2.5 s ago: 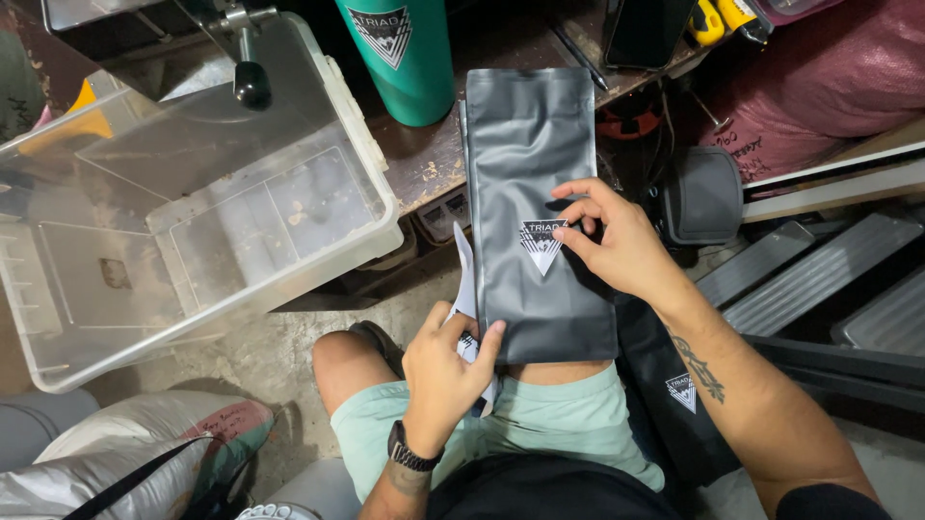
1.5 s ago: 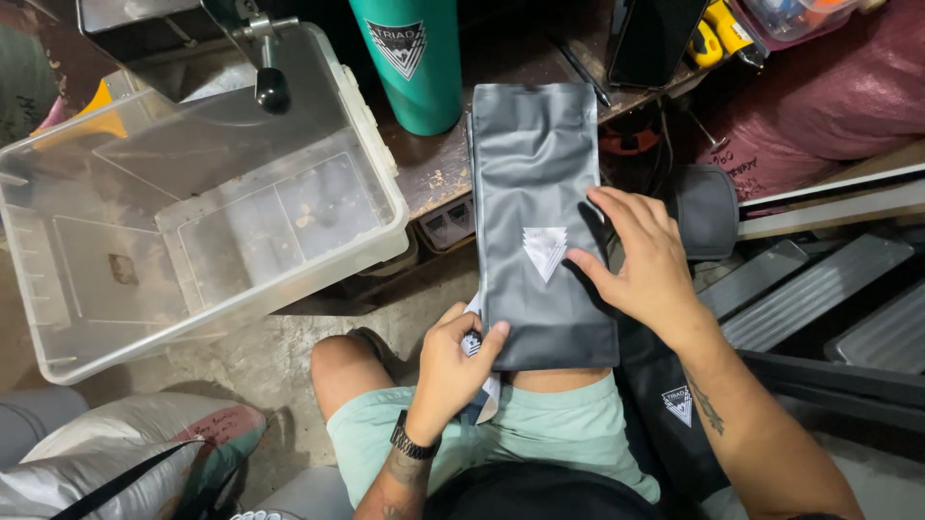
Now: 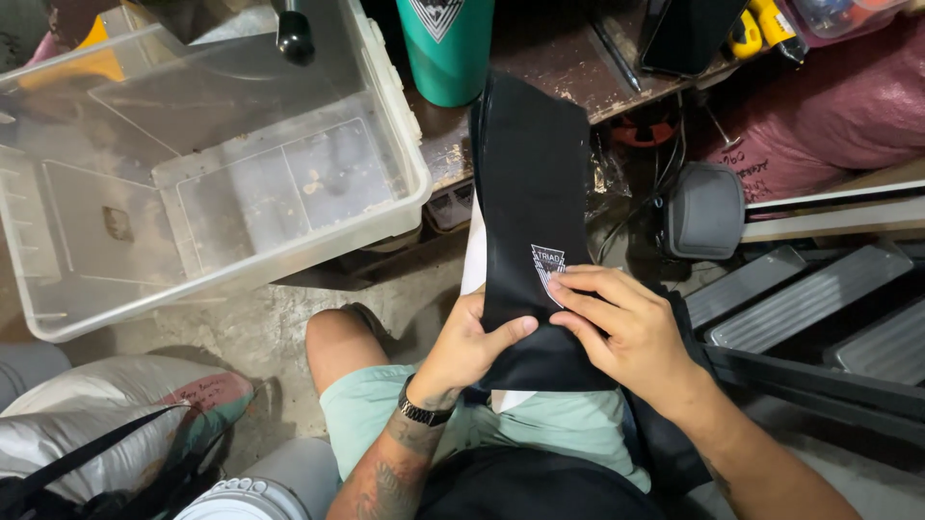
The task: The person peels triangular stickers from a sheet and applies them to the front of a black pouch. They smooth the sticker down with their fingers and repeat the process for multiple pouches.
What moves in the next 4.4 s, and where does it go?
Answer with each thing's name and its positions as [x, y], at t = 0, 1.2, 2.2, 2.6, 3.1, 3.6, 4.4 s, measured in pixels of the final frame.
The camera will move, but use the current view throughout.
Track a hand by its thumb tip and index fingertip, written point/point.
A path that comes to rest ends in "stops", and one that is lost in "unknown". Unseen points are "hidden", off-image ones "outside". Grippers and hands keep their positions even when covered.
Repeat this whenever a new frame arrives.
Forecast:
black pouch: [538, 243] [544, 245] [551, 236] [552, 236] [550, 235] [546, 240] [556, 241]
white sticker sheet: [476, 274] [477, 275] [474, 266] [474, 266] [475, 265] [477, 268] [477, 234]
triangular sticker: [549, 272] [485, 334] [548, 273] stops
left hand: [540, 327]/[536, 326] [521, 319]/[518, 316] [528, 312]/[524, 325] [531, 313]/[526, 326] [531, 313]/[526, 326] [536, 316]/[534, 325] [544, 301]/[530, 277]
right hand: [551, 311]/[549, 293] [488, 360]/[493, 290] [564, 278]/[558, 224] [561, 275]/[555, 229] [545, 290]/[548, 233] [535, 250]/[580, 168] [560, 266]/[608, 200]

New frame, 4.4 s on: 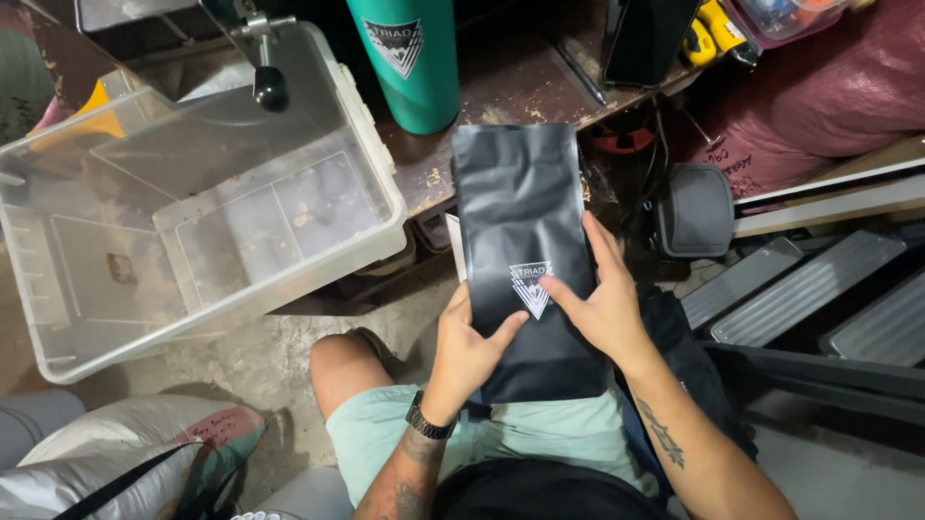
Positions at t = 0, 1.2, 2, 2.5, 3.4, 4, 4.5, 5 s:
black pouch: [528, 260] [649, 414] stops
white sticker sheet: [458, 257] [399, 382] [383, 452] [391, 441] [354, 411] [364, 461] [265, 449] [243, 405]
triangular sticker: [530, 286] [658, 413] stops
triangular sticker: hidden hidden hidden hidden hidden hidden [418, 449] [433, 421]
triangular sticker: hidden hidden hidden hidden hidden hidden [365, 444] [367, 412]
left hand: [527, 318]/[513, 295] [377, 402]/[330, 342] outside [351, 425]/[347, 394] [364, 416]/[350, 395] [337, 424]/[278, 370] [114, 446]/[121, 426] [364, 418]/[336, 402]
right hand: [542, 282]/[583, 216] [711, 314]/[730, 288] [421, 405]/[431, 379] [404, 404]/[404, 375] [381, 421]/[357, 375] [368, 433]/[350, 430] [417, 448]/[428, 456] [420, 443]/[409, 416]

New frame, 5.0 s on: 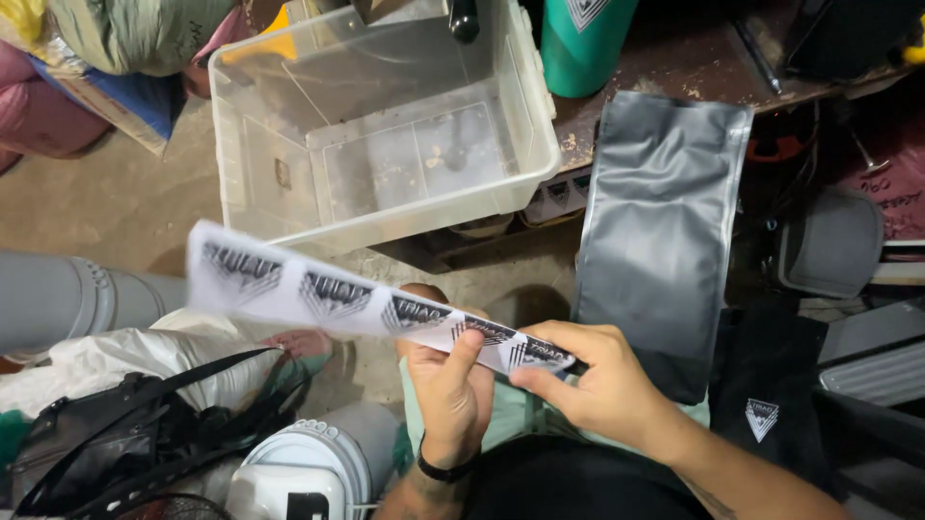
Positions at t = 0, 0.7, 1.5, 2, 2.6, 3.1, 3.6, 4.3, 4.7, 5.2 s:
white sticker sheet: [379, 303] [359, 384] [416, 331] [360, 361] [423, 436] [484, 427] [511, 424] [492, 426] [488, 412] [386, 374]
triangular sticker: [541, 358] [544, 355] [534, 376] [531, 363] [522, 382] [551, 390] [565, 384] [566, 381] [557, 357] [659, 327]
triangular sticker: [480, 337] [495, 353] [490, 356] [474, 360] hidden hidden hidden hidden hidden hidden
left hand: [477, 341]/[455, 321] [490, 357]/[491, 328] [504, 344]/[491, 341] [423, 351]/[424, 328] [449, 419]/[459, 386] [487, 436]/[490, 416] [516, 456]/[513, 432] [508, 432]/[496, 391] [520, 402]/[501, 356] [501, 322]/[494, 307]
right hand: [523, 375]/[517, 349] [546, 342]/[535, 336] [520, 351]/[523, 342] [545, 349]/[539, 344] [552, 352]/[555, 333] [567, 353]/[582, 350] [592, 353]/[597, 357] [582, 365]/[596, 367] [569, 350]/[576, 337] [676, 326]/[684, 309]

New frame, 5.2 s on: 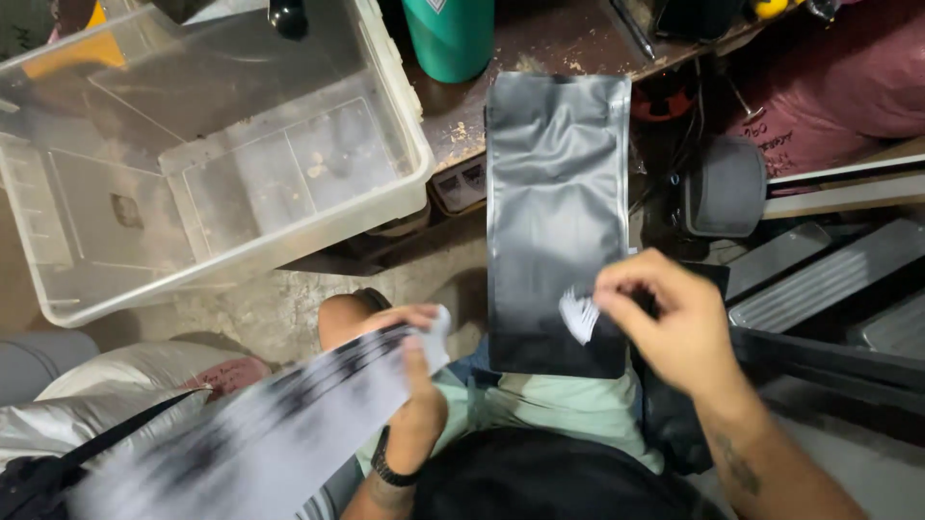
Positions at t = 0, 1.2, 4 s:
white sticker sheet: [289, 426] [402, 286] [577, 191]
triangular sticker: [580, 315] [554, 257] hidden
left hand: [417, 338]/[406, 324] [488, 317]/[459, 297] [580, 247]/[554, 191]
right hand: [596, 311]/[601, 293] [569, 252]/[564, 207] [622, 276]/[623, 248]

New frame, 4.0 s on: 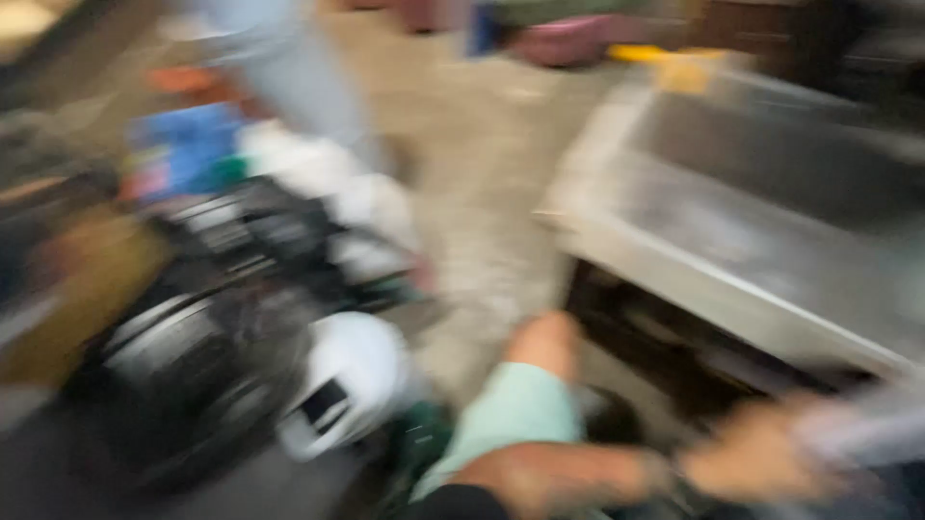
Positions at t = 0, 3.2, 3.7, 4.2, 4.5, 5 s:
white sticker sheet: [860, 426] hidden [631, 399] [606, 501] outside outside
triangular sticker: hidden hidden [722, 507] outside hidden hidden
right hand: [761, 519]/[786, 498] outside outside/[793, 505] outside outside outside

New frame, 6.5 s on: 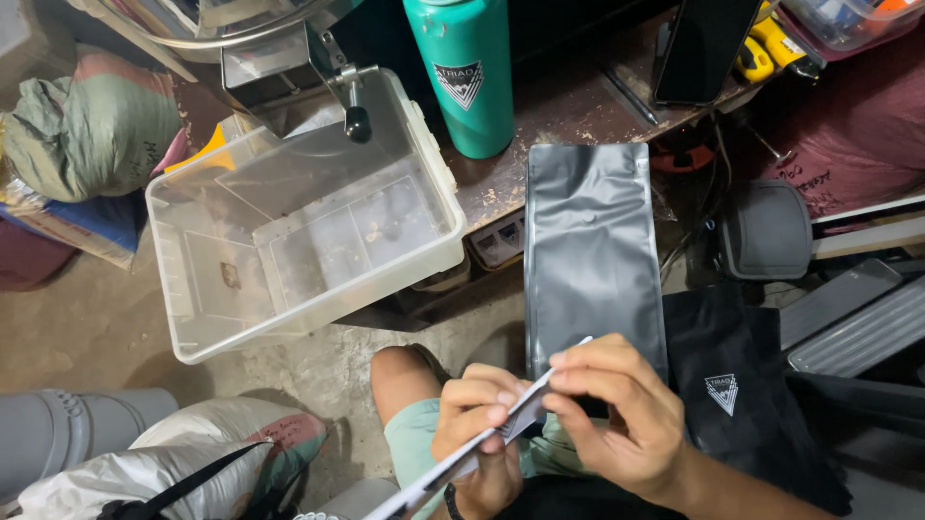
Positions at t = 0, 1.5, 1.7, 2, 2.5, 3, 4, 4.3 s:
white sticker sheet: [477, 441] [426, 367] [422, 362] [404, 383] [392, 430] [395, 454] [416, 374] [446, 371]
triangular sticker: [526, 413] [528, 379] [516, 361] [499, 358] [496, 360] [500, 364] [517, 365] [554, 364]
left hand: [494, 442]/[508, 412] [501, 421]/[513, 393] [493, 407]/[504, 394] [501, 416]/[497, 384] [516, 418]/[509, 395] [528, 419]/[521, 397] [408, 413]/[416, 339] [438, 412]/[443, 350]
right hand: [546, 399]/[558, 389] [555, 367]/[541, 349] [517, 428]/[517, 399] [515, 421]/[510, 396] [524, 412]/[515, 391] [540, 411]/[527, 398] [530, 398]/[523, 375] [568, 376]/[567, 314]

